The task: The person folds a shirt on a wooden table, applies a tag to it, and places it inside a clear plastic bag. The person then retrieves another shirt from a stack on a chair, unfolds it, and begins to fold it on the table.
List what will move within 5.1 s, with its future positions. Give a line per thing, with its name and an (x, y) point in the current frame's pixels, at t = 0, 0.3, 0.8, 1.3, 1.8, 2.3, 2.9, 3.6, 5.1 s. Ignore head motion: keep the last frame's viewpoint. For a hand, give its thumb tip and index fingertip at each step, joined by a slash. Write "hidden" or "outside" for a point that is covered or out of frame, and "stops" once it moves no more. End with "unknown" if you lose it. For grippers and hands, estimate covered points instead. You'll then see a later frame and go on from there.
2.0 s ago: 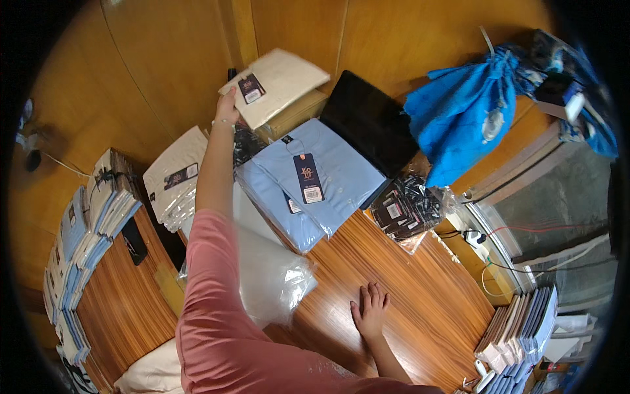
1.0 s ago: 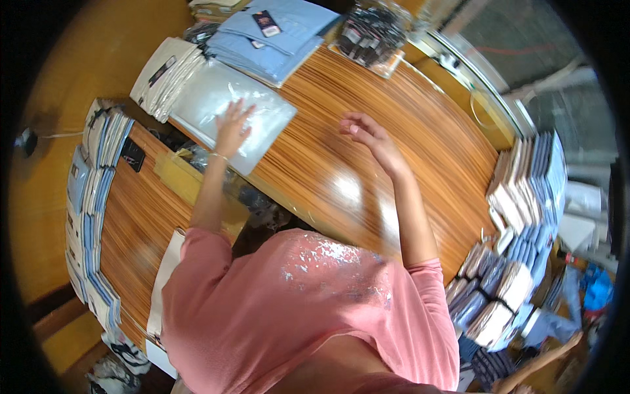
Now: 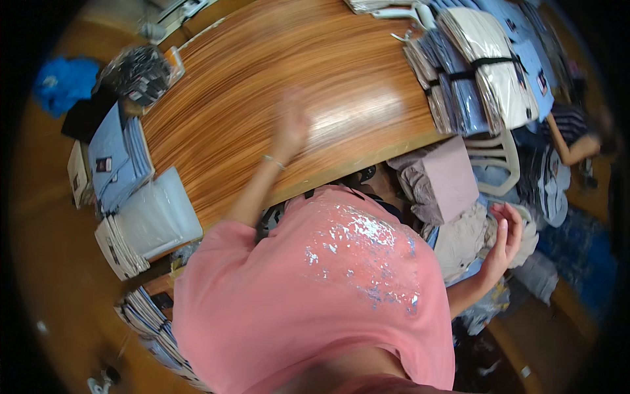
pile of loose cream shirts: (461, 242) (461, 242) (461, 242) (461, 242) (459, 234) (469, 239) (465, 238) (457, 232) (533, 235)
left hand: (308, 118)/(298, 99) (350, 134)/(346, 107) (420, 179)/(429, 174) (450, 223)/(452, 212) (444, 225)/(443, 210) (464, 241)/(463, 235) (488, 236)/(484, 231) (448, 235)/(432, 237) (552, 192)/(551, 193)
right hand: (501, 218)/(504, 202) (492, 220)/(493, 208) (461, 253)/(459, 251) (420, 244)/(418, 243) (403, 251)/(400, 250) (435, 252)/(430, 240) (433, 254)/(425, 239) (443, 256)/(444, 247) (521, 292)/(530, 282)

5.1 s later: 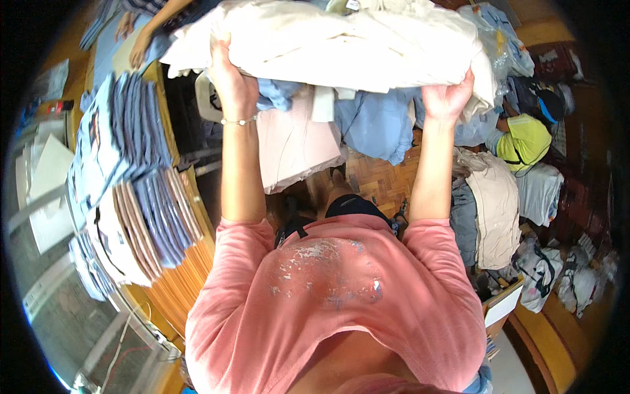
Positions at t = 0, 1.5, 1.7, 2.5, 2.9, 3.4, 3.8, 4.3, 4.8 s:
pile of loose cream shirts: (340, 47) (276, 143) stops
cream long-sleeved shirt with a navy tag: hidden (288, 125) (286, 124) (244, 160) (273, 152) (262, 167) (266, 162) (282, 138) (287, 94)
left hand: (221, 39)/(233, 28) (280, 115)/(280, 108) (284, 112)/(287, 102) (139, 160)/(141, 150) (223, 143)/(225, 136) (230, 161)/(230, 154) (253, 180)/(258, 173) (291, 165)/(278, 148) (195, 123)/(197, 117)
right hand: (478, 76)/(462, 48) (290, 114)/(295, 110) (287, 111)/(288, 110) (196, 116)/(196, 105) (256, 126)/(256, 120) (264, 142)/(266, 133) (277, 141)/(266, 138) (292, 113)/(280, 110) (407, 10)/outside

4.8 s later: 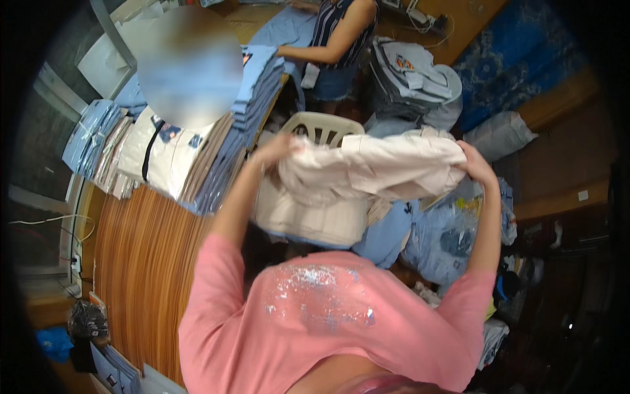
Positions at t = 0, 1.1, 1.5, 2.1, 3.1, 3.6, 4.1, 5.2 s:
cream long-sleeved shirt with a navy tag: (372, 167) (281, 225) (193, 255) (145, 308) (122, 298) (159, 304) (158, 305) (152, 313)
left hand: (299, 137)/(299, 135) (196, 251)/(183, 251) (122, 302)/(122, 301) (71, 357)/(67, 353) (159, 339)/(148, 344) (164, 340)/(152, 343) (131, 335)/(129, 339) (157, 366)/(150, 367)
right hand: (457, 159)/(454, 151) (434, 146)/(427, 143) (289, 58)/(282, 55) (95, 130)/(94, 130) (142, 253)/(133, 247) (178, 251)/(165, 242) (114, 292)/(111, 288) (158, 240)/(147, 224)

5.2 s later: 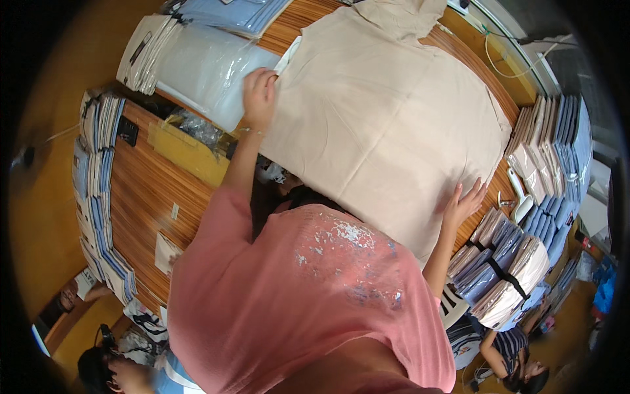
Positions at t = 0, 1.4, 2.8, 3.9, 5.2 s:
stack of clear plastic bags: (209, 74) (181, 59) (209, 72) stops
cream long-sleeved shirt with a navy tag: (379, 128) (361, 102) (382, 129) (391, 129) (391, 129)
thin translucent folding sheet: hidden (253, 85) (356, 112) (342, 96) (335, 76)
left hand: (276, 83)/(275, 68) (198, 69)/(202, 61) (287, 57)/(288, 49) (307, 123)/(314, 101) (298, 170)/(306, 171)
right hand: (459, 183)/(479, 178) (235, 90)/(224, 85) (400, 137)/(407, 128) (383, 120)/(391, 112) (393, 249)/(391, 245)

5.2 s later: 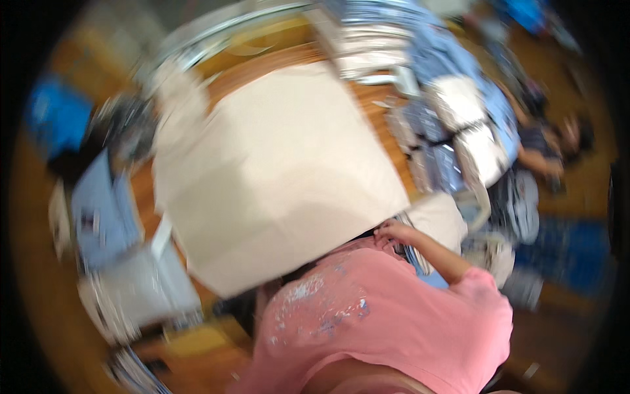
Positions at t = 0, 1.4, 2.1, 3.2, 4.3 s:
cream long-sleeved shirt with a navy tag: (281, 172) (275, 159) (269, 174) (271, 177) (275, 183)
left hand: (263, 274)/(268, 267) (237, 186)/(233, 176) (232, 200)/(226, 194) (201, 239)/(216, 225) (298, 193)/(297, 178)
right hand: (375, 235)/(372, 234) (371, 121)/(366, 118) (333, 158)/(332, 141) (310, 158)/(303, 157) (336, 165)/(333, 157)

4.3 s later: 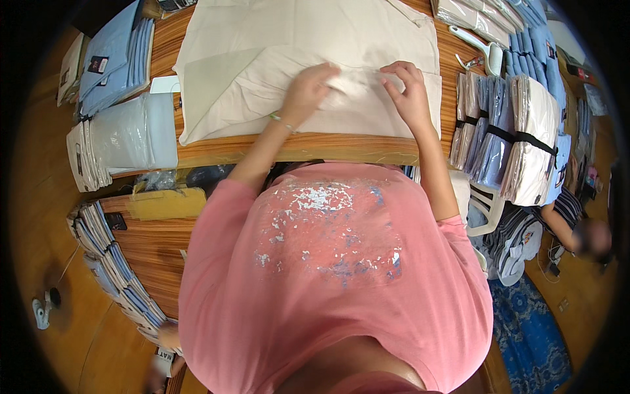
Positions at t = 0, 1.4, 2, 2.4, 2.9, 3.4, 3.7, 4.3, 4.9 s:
cream long-sleeved shirt with a navy tag: (310, 74) (305, 64) (316, 86) (319, 88) (329, 91) (326, 91) (314, 89) (264, 91) (296, 93)
left hand: (328, 88)/(335, 72) (177, 20)/(180, 18) (266, 109)/(265, 100) (353, 128)/(360, 122) (344, 128)/(347, 124) (254, 114)/(257, 107) (260, 122)/(265, 113) (251, 125)/(251, 101) (237, 77)/(238, 83)
right hand: (384, 81)/(385, 71) (464, 41)/(464, 38) (447, 121)/(443, 113) (448, 101)/(450, 96) (455, 94)/(455, 89) (451, 128)/(448, 120) (432, 128)/(435, 123) (222, 41)/(219, 37) (353, 84)/(357, 85)

